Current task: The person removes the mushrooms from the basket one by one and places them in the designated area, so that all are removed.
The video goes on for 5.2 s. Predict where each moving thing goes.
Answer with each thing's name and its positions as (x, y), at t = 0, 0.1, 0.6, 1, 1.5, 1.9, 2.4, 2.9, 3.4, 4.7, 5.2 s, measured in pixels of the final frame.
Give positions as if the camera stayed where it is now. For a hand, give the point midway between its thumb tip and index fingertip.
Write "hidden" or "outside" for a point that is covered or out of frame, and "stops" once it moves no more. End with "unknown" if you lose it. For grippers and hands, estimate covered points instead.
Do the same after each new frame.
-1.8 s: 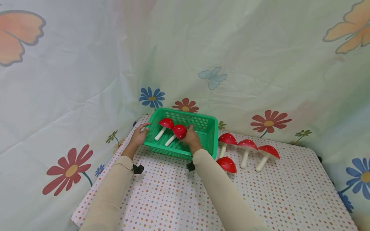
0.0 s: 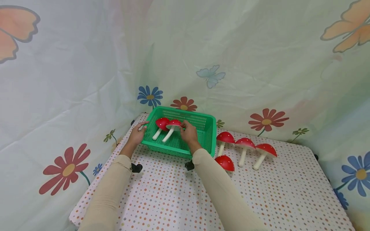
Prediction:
red-capped toy mushroom with white stem: (173, 128) (173, 127) (175, 123) (191, 121) (236, 137) (252, 159) (246, 171) (248, 171) (246, 174) (252, 180) (253, 180)
right hand: (188, 126) (189, 126) (192, 122) (209, 121) (258, 139) (275, 162) (268, 173) (269, 173) (268, 179) (273, 177) (265, 173)

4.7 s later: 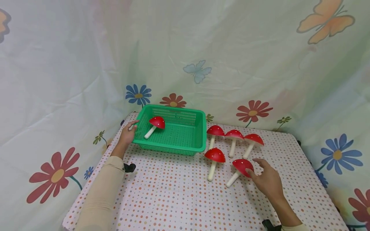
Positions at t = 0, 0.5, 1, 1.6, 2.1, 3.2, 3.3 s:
right hand: (259, 166) (252, 162) (198, 133) (167, 120) stops

